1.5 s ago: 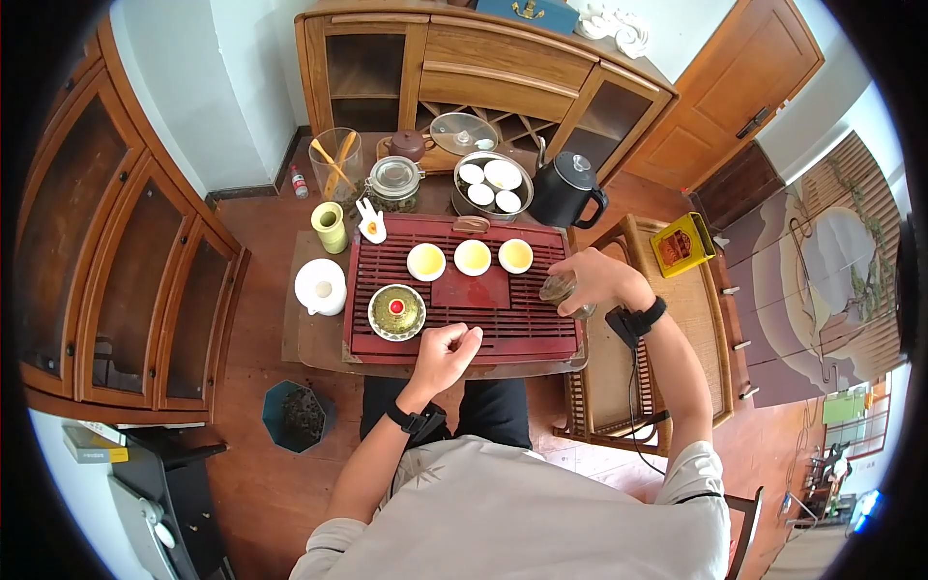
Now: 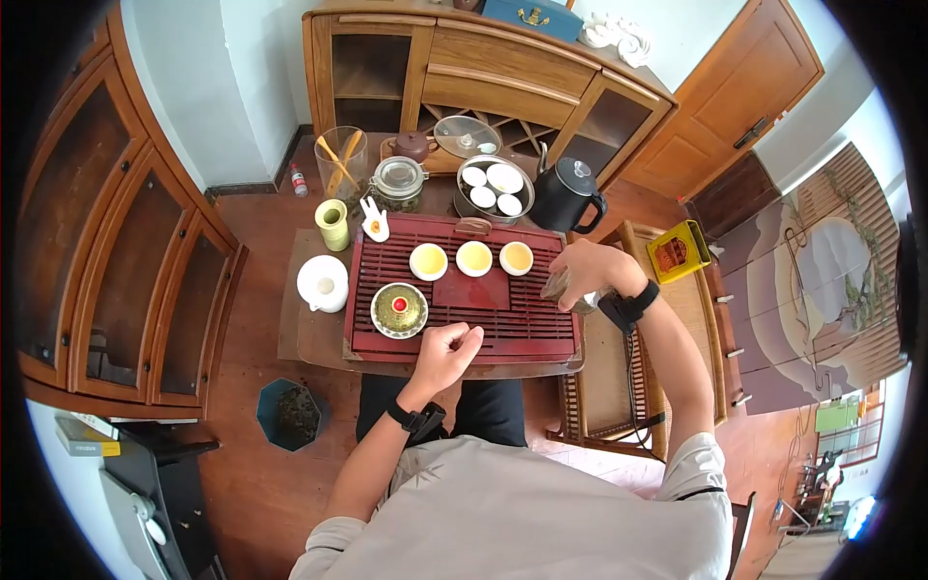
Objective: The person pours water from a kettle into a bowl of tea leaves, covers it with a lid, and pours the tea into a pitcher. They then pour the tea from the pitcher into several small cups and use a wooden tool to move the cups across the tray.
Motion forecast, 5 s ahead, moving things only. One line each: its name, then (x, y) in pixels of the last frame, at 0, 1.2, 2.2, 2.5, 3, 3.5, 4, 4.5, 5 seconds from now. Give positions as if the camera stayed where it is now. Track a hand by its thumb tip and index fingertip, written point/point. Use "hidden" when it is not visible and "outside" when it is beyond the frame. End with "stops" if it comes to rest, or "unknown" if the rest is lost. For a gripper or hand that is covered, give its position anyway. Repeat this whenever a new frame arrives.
glass tea pitcher: (570, 293) (570, 290) (585, 242) (568, 231) stops
folded brown tea cloth: (473, 226) (473, 226) (473, 226) (473, 226) (473, 226) (473, 226) (473, 226) (465, 215) (560, 275)
right hand: (568, 306)/(562, 277) (568, 303)/(566, 280) (567, 259)/(583, 217) (551, 244)/(581, 202) (548, 243)/(594, 199) (550, 255)/(597, 204) (534, 238)/(538, 220) (474, 220)/(472, 216) (570, 281)/(564, 272)

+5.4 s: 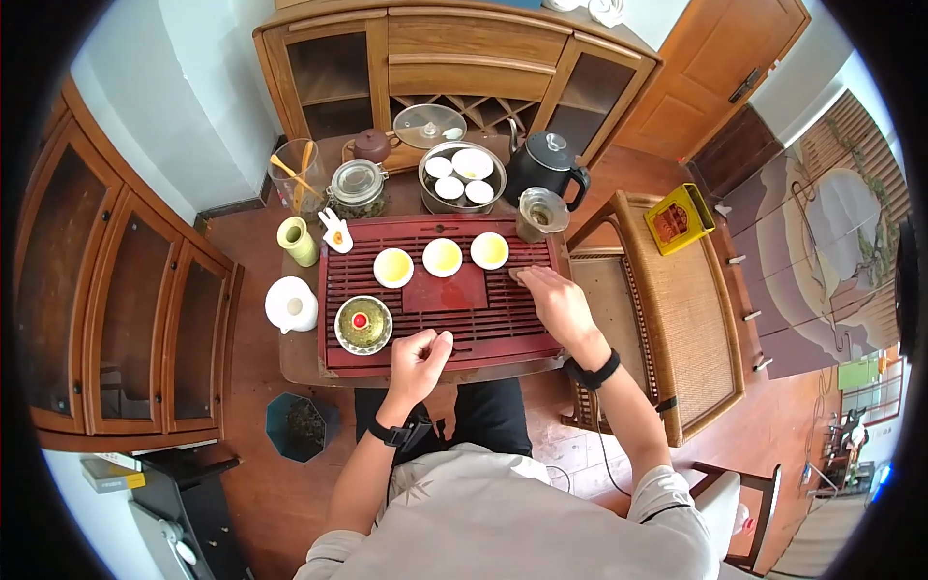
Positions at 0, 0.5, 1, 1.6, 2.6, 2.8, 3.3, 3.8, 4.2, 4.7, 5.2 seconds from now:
folded brown tea cloth: (522, 275) (532, 324) (537, 271) (491, 310) (485, 305) (474, 333) (514, 288) (501, 305) (486, 323) (471, 324) (467, 330)
left hand: (449, 334)/(431, 360) (448, 334)/(428, 360) (448, 335)/(429, 361) (449, 335)/(429, 361) (449, 335)/(429, 361) (449, 336)/(430, 362) (449, 336)/(430, 362) (449, 336)/(430, 362) (449, 336)/(429, 362) (457, 339)/(442, 325) (458, 337)/(455, 323)
right hand: (537, 290)/(524, 274) (545, 328)/(538, 316) (543, 262)/(552, 257) (495, 319)/(501, 312) (495, 314)/(490, 302) (489, 335)/(482, 325) (523, 287)/(525, 274) (514, 313)/(509, 302) (501, 324)/(496, 312) (485, 325)/(477, 312) (469, 334)/(469, 319)

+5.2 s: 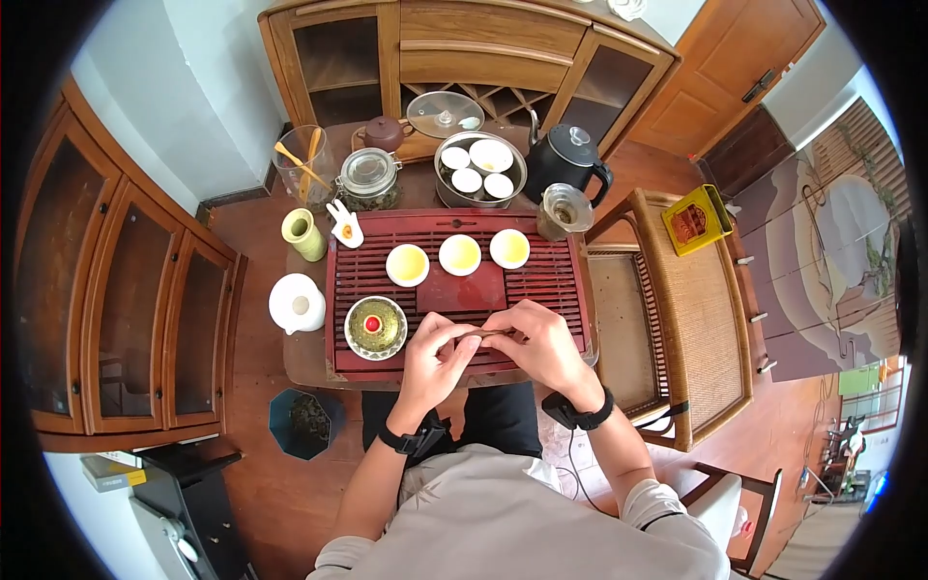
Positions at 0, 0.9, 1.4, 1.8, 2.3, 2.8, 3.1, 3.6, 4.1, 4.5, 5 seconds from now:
small white teacup: (509, 248) (507, 248) (516, 257) (545, 275) (555, 279) hidden hidden hidden (556, 282) stops
small white teacup: (460, 255) (460, 255) (460, 255) (460, 255) (460, 255) (460, 255) (459, 256) (460, 260) (459, 275) stops
right hand: (490, 339)/(490, 324) (504, 264)/(508, 220) (515, 273)/(517, 227) (541, 289)/(545, 246) (553, 295)/(559, 253) (505, 289)/(510, 226) (463, 276)/(454, 218) (464, 282)/(448, 227) (465, 294)/(446, 238) (488, 316)/(482, 269) (487, 342)/(483, 329)

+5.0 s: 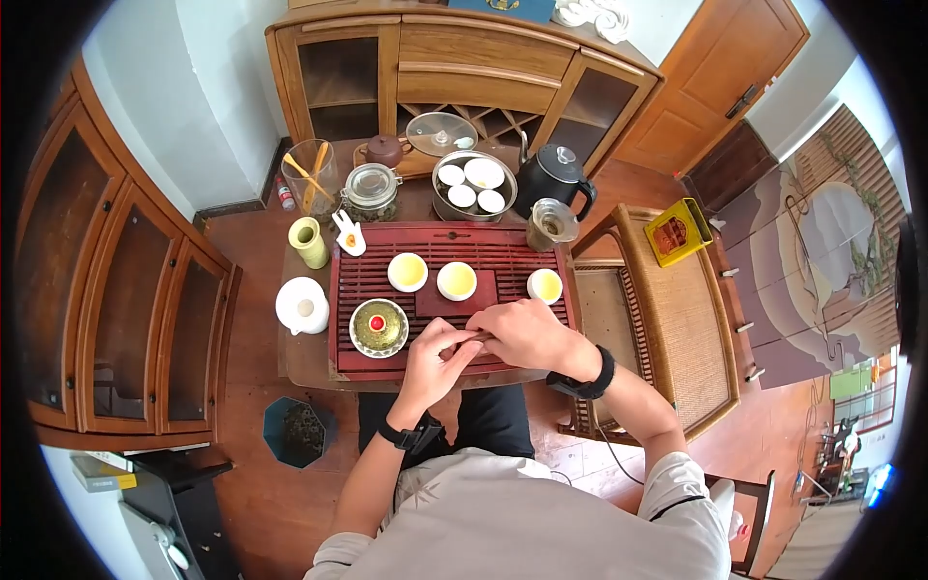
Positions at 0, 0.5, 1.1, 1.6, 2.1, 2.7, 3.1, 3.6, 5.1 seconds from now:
folded brown tea cloth: (480, 339) (501, 299) (500, 284) (499, 271) (479, 229) (491, 286) (497, 275) (478, 228) (482, 252)
right hand: (483, 341)/(479, 329) (507, 293)/(504, 280) (509, 247)/(507, 239) (510, 266)/(509, 259) (494, 229)/(492, 225) (511, 295)/(508, 291) (510, 268)/(508, 267) (493, 232)/(490, 230) (503, 260)/(496, 257)

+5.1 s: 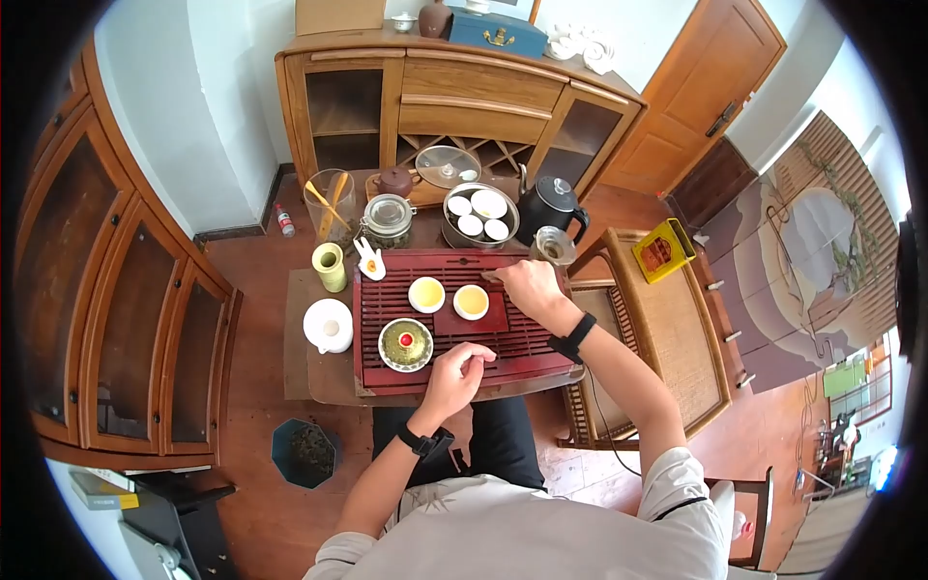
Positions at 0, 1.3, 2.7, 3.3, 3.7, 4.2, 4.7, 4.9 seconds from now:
folded brown tea cloth: (492, 275) (527, 310) (517, 326) (533, 317) (541, 314) (511, 290) (468, 266) (456, 269)
small white teacup: (471, 302) (471, 302) (476, 298) (500, 288) stops
right hand: (511, 282)/(504, 280) (502, 266)/(518, 279) (488, 317)/(490, 285) (508, 305)/(512, 275) (506, 307)/(514, 262) (479, 272)/(493, 262) (467, 267)/(463, 259) (468, 275)/(462, 273)

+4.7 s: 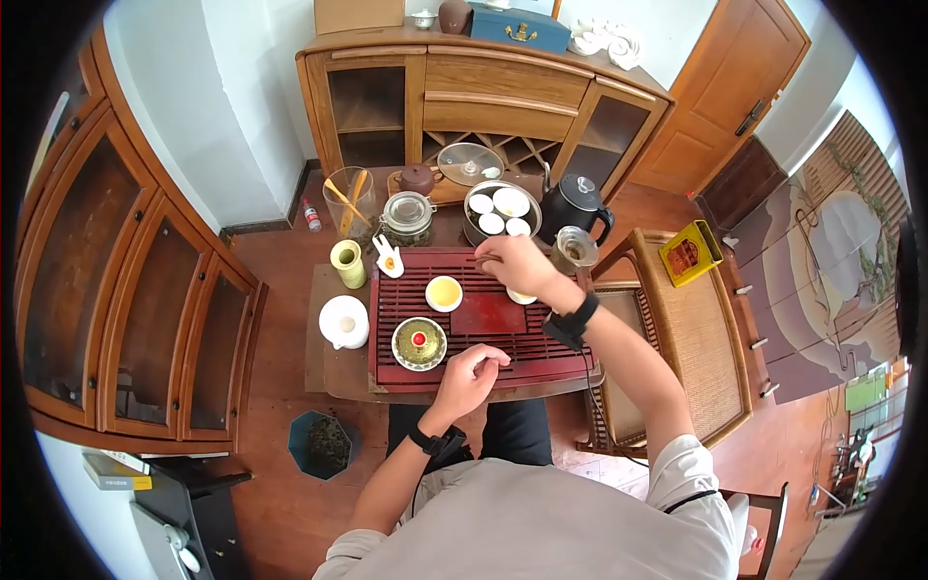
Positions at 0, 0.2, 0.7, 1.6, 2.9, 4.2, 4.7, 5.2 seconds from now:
folded brown tea cloth: (486, 265) (474, 269) (476, 293) (516, 338) (503, 349) (490, 325) (480, 259) (475, 299)
left hand: (493, 362)/(503, 359) (493, 362)/(502, 359) (493, 362)/(502, 359) (479, 372)/(489, 371) (467, 385)/(473, 394) (472, 379)/(481, 385) stops
right hand: (484, 266)/(481, 258) (486, 275)/(480, 272) (490, 306)/(481, 302) (537, 356)/(519, 336) (526, 376)/(509, 355) (496, 342)/(492, 335) (490, 270)/(486, 260) (493, 309)/(477, 298)

